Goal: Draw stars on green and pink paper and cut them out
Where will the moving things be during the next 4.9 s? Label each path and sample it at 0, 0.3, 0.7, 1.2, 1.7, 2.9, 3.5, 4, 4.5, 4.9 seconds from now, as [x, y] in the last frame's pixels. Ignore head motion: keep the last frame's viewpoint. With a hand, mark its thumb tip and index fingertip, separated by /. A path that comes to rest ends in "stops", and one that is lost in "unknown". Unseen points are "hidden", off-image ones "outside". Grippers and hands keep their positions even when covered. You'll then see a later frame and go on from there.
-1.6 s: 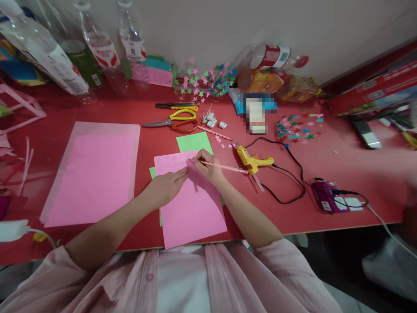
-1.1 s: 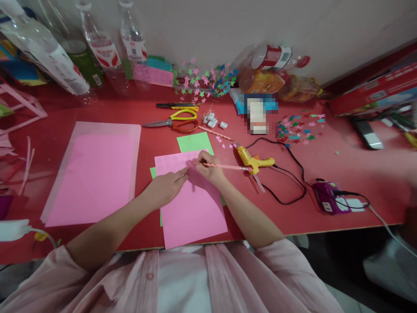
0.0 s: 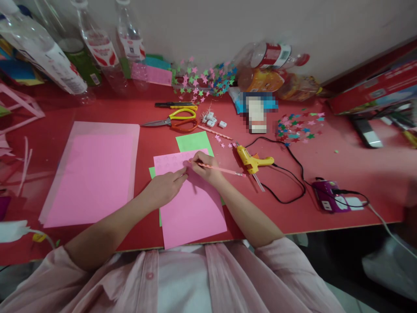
pink patterned pencil: [218, 169] [218, 169] [218, 169] [220, 169] [220, 172] [238, 156] [227, 163] stops
left hand: [179, 182]/[185, 175] [179, 182]/[185, 175] [179, 182]/[186, 175] [179, 182]/[186, 175] [179, 182]/[186, 175] [186, 184]/[188, 173] [195, 183]/[194, 172] stops
right hand: [192, 163]/[194, 165] [192, 163]/[194, 165] [193, 163]/[198, 165] [196, 162]/[200, 164] [195, 165]/[197, 166] [205, 153]/[208, 153] [200, 160]/[206, 163] stops

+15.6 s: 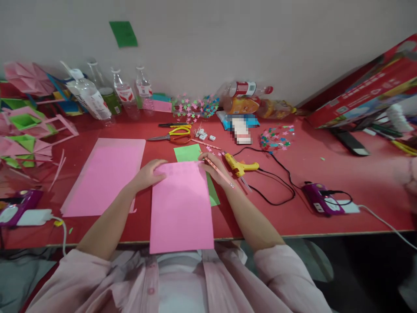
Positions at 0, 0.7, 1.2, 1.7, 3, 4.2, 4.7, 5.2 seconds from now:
pink paper sheet: [181, 204] [170, 196] [181, 195] [192, 196] [188, 201] [179, 162] [152, 112] [162, 107]
pink patterned pencil: [218, 171] [210, 172] [212, 171] [214, 172] [164, 151] [164, 151] [164, 151] hidden
scissors with yellow and red handles: [171, 136] [171, 136] [171, 136] [171, 136] [172, 135] [193, 139] [194, 177] [190, 177]
left hand: [165, 174]/[167, 163] [151, 165]/[152, 160] [157, 164]/[159, 158] [161, 170]/[162, 167] [161, 169]/[165, 166] [158, 167]/[160, 161] [146, 152]/[140, 144] [153, 158]/[147, 155]
right hand: [200, 165]/[199, 162] [197, 165]/[196, 162] [197, 164]/[199, 160] [203, 163]/[204, 160] [182, 134]/[180, 134] [194, 148]/[197, 144] [186, 183]/[200, 184] [182, 182]/[195, 187]

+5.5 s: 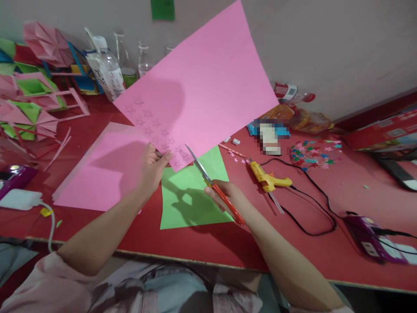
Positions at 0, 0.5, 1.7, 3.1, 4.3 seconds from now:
pink paper sheet: [198, 89] [210, 100] [188, 133] [200, 140] [211, 155]
left hand: [173, 151]/[164, 149] [178, 157]/[171, 151] [171, 149]/[172, 150] [183, 158]/[185, 157] [180, 155]/[184, 161]
right hand: [202, 187]/[218, 197] [198, 187]/[212, 195] [196, 189]/[213, 197] [200, 185]/[207, 199] [194, 185]/[206, 200]

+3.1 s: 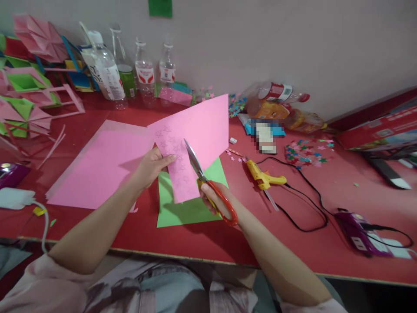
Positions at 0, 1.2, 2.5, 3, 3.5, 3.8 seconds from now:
pink paper sheet: [197, 137] [208, 153] [210, 153] [195, 161] [188, 167] [183, 172]
scissors with yellow and red handles: [205, 180] [202, 183] [202, 180] [243, 161] [227, 164] [227, 166]
pink paper strip with drawn stars: hidden hidden [185, 184] [224, 159] [211, 166] [210, 167]
left hand: [180, 156]/[182, 155] [177, 153]/[181, 159] [183, 162]/[186, 164] [186, 172]/[185, 155] [180, 167]/[173, 149] [166, 160]/[175, 147]
right hand: [197, 182]/[204, 196] [191, 183]/[203, 198] [187, 187]/[201, 194] [223, 171]/[227, 174] [213, 174]/[223, 177] [212, 173]/[222, 178]

